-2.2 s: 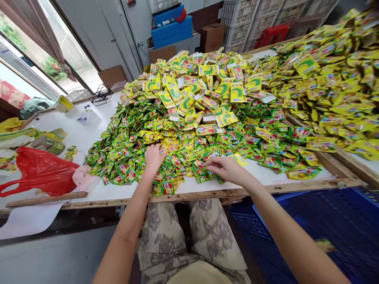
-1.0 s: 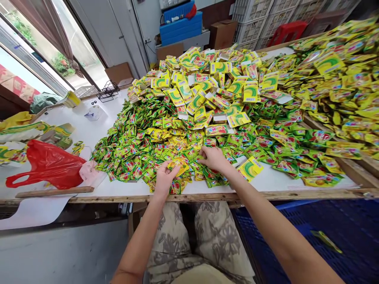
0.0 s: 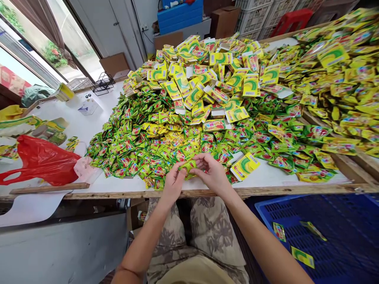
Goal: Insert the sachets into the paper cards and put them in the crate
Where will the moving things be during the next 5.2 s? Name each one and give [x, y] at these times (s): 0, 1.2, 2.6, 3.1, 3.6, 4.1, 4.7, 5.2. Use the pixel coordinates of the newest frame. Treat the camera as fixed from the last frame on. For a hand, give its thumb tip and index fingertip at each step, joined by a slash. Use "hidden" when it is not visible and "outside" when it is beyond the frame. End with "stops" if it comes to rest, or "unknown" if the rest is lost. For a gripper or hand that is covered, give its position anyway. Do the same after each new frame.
yellow paper card with white flap: [244, 166] [247, 171] [190, 204] [191, 200] [188, 204] [188, 184] [188, 183] [188, 180]
green sachet: [191, 164] [259, 176] [204, 173] [202, 175] [196, 180] hidden hidden hidden
left hand: [188, 169]/[187, 164] [240, 176]/[232, 172] [197, 192]/[207, 189] [203, 196]/[205, 194] [199, 201]/[212, 198] [188, 183]/[185, 175] [192, 182]/[185, 175] [190, 180]/[184, 174]
right hand: [190, 167]/[194, 160] [261, 173]/[258, 175] [207, 172]/[210, 175] [206, 175]/[210, 179] [197, 182]/[195, 180] [201, 175]/[210, 173] [201, 178]/[198, 173] [202, 182]/[191, 177]

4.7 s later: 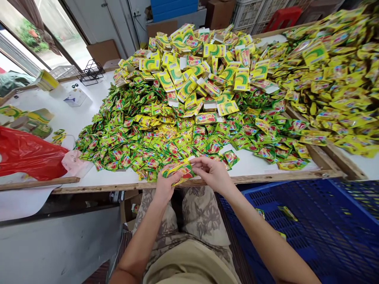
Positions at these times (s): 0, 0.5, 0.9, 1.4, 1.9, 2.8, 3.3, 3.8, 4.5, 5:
yellow paper card with white flap: [179, 171] [179, 170] [179, 170] [181, 165] [184, 163] [186, 168] stops
left hand: [183, 172]/[177, 166] [182, 170]/[176, 165] [184, 171]/[178, 166] [184, 170]/[176, 163] [187, 169]/[181, 160] [181, 161]/[188, 162] [183, 161]/[182, 159] [184, 163]/[183, 160] stops
right hand: [192, 168]/[189, 164] [193, 172]/[183, 168] [190, 174]/[182, 170] [190, 169]/[191, 165] [190, 166]/[190, 163] [191, 160]/[190, 162] [185, 160]/[190, 159] [187, 163]/[188, 163] [191, 165]/[190, 162] [193, 162]/[193, 162]

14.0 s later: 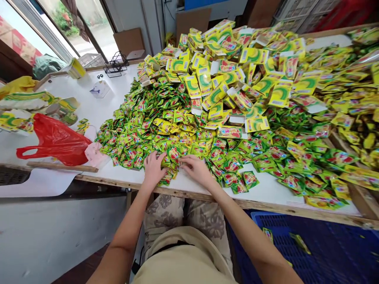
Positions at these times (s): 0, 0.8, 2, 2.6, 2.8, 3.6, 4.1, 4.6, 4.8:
yellow paper card with white flap: [215, 124] [215, 124] [215, 124] [217, 130] [201, 159] [193, 177] stops
yellow sachet: hidden [185, 143] [192, 158] [187, 161] hidden hidden hidden hidden hidden
green sachet: hidden [209, 153] [202, 158] [224, 143] [218, 171] [208, 163] [202, 165] [199, 166] [199, 168]
left hand: [166, 168]/[165, 154] [188, 144]/[182, 137] [196, 161]/[193, 157] [195, 163]/[193, 155] [199, 166]/[199, 153] [197, 176]/[198, 170] stops
right hand: [183, 164]/[179, 160] [208, 152]/[212, 155] [200, 158]/[203, 160] [220, 142]/[222, 145] [218, 167]/[216, 168] [206, 165]/[211, 167] [206, 169]/[205, 168] [204, 168]/[200, 168] [202, 169]/[195, 168]

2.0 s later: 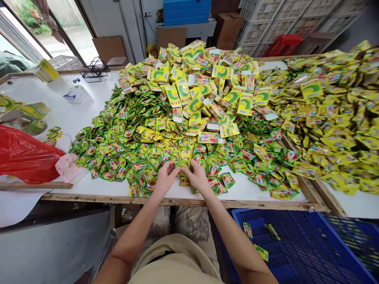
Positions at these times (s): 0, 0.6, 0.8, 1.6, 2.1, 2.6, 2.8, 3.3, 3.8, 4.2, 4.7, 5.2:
yellow paper card with white flap: [194, 131] [197, 137] [185, 166] [178, 184] [179, 185] [177, 185] [177, 185] [176, 187] [175, 185] stops
green sachet: [185, 165] [204, 150] [200, 176] [191, 169] [186, 172] [183, 172] [183, 174] [181, 174] [177, 175] hidden hidden hidden
left hand: [180, 168]/[177, 164] [179, 170]/[177, 162] [183, 172]/[182, 160] [182, 183]/[182, 176] [181, 183]/[182, 177] [180, 184]/[181, 177] [179, 184]/[181, 177] [177, 182]/[179, 176] [181, 189]/[181, 181] stops
right hand: [183, 165]/[187, 166] [200, 149]/[202, 152] [199, 173]/[198, 173] [189, 171]/[194, 172] [190, 175]/[188, 174] [188, 174]/[184, 175] [186, 175]/[180, 175] [184, 176]/[174, 169] [180, 174]/[174, 172] [178, 178]/[175, 181] [179, 179]/[177, 181] [178, 185]/[177, 186]

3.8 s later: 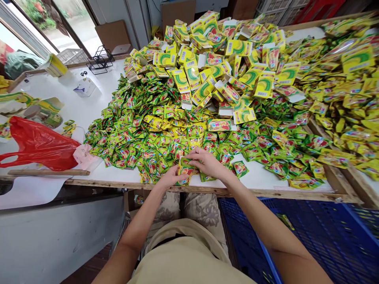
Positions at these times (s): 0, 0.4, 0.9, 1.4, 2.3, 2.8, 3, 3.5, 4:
left hand: [190, 176]/[190, 168] [190, 176]/[189, 168] [190, 176]/[189, 170] [190, 177]/[189, 170] [191, 181]/[190, 171] [191, 177]/[187, 170] [192, 174]/[188, 166] [186, 166]/[194, 165] [188, 166]/[187, 164]
right hand: [189, 162]/[182, 160] [186, 166]/[184, 168] [188, 167]/[186, 168] [187, 173]/[186, 173] [189, 170]/[189, 171] [191, 163]/[190, 160] [192, 170]/[193, 167] [192, 169]/[197, 169] [195, 168]/[192, 166]

